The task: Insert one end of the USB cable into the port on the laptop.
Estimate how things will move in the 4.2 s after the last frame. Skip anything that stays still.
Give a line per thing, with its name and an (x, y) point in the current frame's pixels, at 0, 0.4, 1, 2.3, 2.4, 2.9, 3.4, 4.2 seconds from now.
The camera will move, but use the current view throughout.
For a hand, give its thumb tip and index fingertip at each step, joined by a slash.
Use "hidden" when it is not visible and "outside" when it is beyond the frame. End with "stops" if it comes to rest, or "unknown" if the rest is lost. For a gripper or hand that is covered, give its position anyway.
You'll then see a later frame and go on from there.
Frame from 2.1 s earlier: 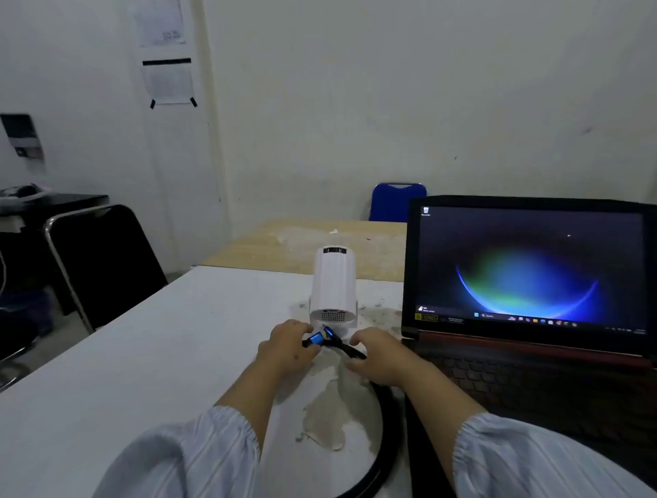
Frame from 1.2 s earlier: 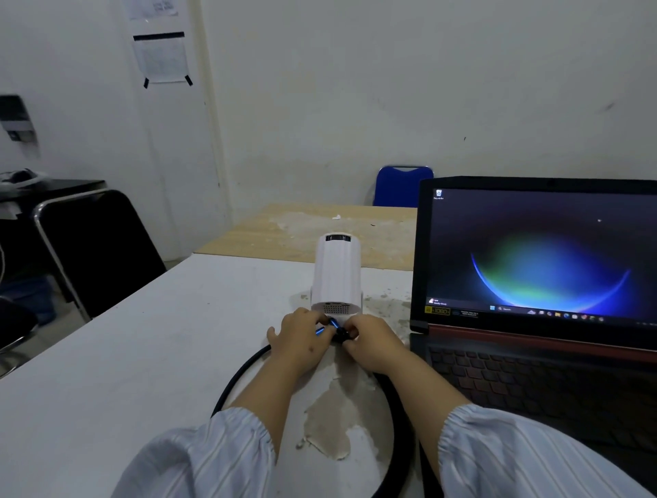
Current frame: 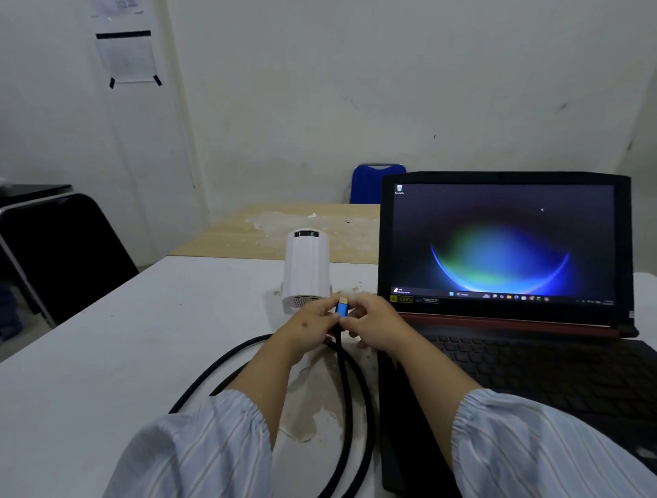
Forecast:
black cable with blue plugs: (343, 375) (330, 384) (322, 400) (354, 391) (354, 391) (348, 394) (346, 389) (304, 369)
left hand: (337, 312)/(357, 304) (344, 321)/(344, 289) (364, 334)/(353, 322) (360, 363)/(367, 346) (360, 362)/(367, 346) (365, 357)/(372, 342) (367, 357)/(372, 344) (336, 334)/(332, 323)
right hand: (340, 318)/(332, 310) (342, 327)/(340, 298) (352, 326)/(356, 314) (405, 324)/(392, 322) (404, 323)/(392, 322) (402, 324)/(392, 325) (400, 324)/(391, 324) (382, 334)/(382, 325)

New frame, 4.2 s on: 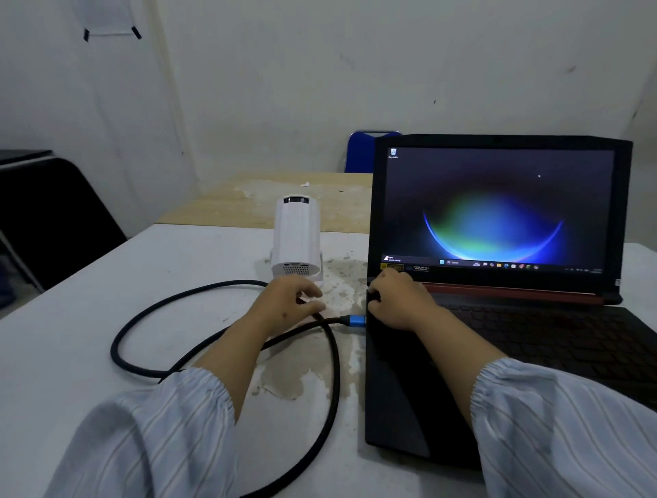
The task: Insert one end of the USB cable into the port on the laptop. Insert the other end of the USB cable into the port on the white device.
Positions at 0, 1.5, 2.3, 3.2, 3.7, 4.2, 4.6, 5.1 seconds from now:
black cable with blue plugs: (293, 334) (275, 343) (281, 339) (284, 337) (283, 337) (279, 340) (274, 342) (273, 340)
left hand: (324, 301)/(321, 290) (280, 254)/(266, 235) (290, 245)/(276, 232) (290, 228)/(282, 242) (293, 229)/(296, 226) (292, 228)/(298, 221) (291, 231)/(304, 227) (291, 231)/(306, 227)
right hand: (370, 301)/(371, 292) (304, 261)/(304, 271) (304, 246)/(302, 257) (309, 237)/(305, 248) (318, 244)/(315, 249) (296, 253)/(291, 275) (293, 255)/(283, 266) (294, 252)/(288, 254)

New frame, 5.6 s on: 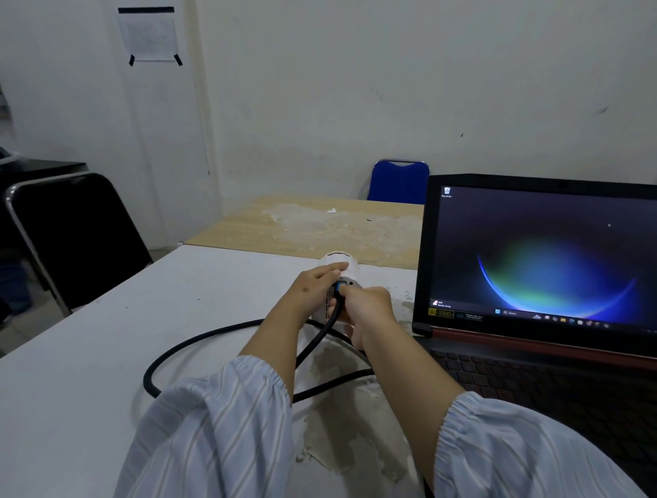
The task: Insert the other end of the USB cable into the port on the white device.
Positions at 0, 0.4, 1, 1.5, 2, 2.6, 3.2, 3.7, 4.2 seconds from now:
white cylindrical mini projector: (339, 282) (340, 282) (339, 285) (341, 284) (346, 278) (347, 270) (348, 267) (351, 267) (354, 263)
left hand: (337, 270)/(350, 263) (337, 269)/(350, 263) (337, 261)/(325, 258) (339, 267)/(328, 281) (337, 272)/(331, 267) (337, 279)/(326, 257) (339, 279)/(323, 257) (340, 271)/(327, 257) (346, 270)/(333, 257)
right hand: (341, 291)/(338, 292) (337, 288)/(336, 290) (347, 273)/(356, 288) (352, 277)/(357, 261) (350, 297)/(352, 261) (348, 284)/(364, 251) (350, 286)/(368, 250) (349, 278)/(371, 250) (353, 277)/(374, 250)

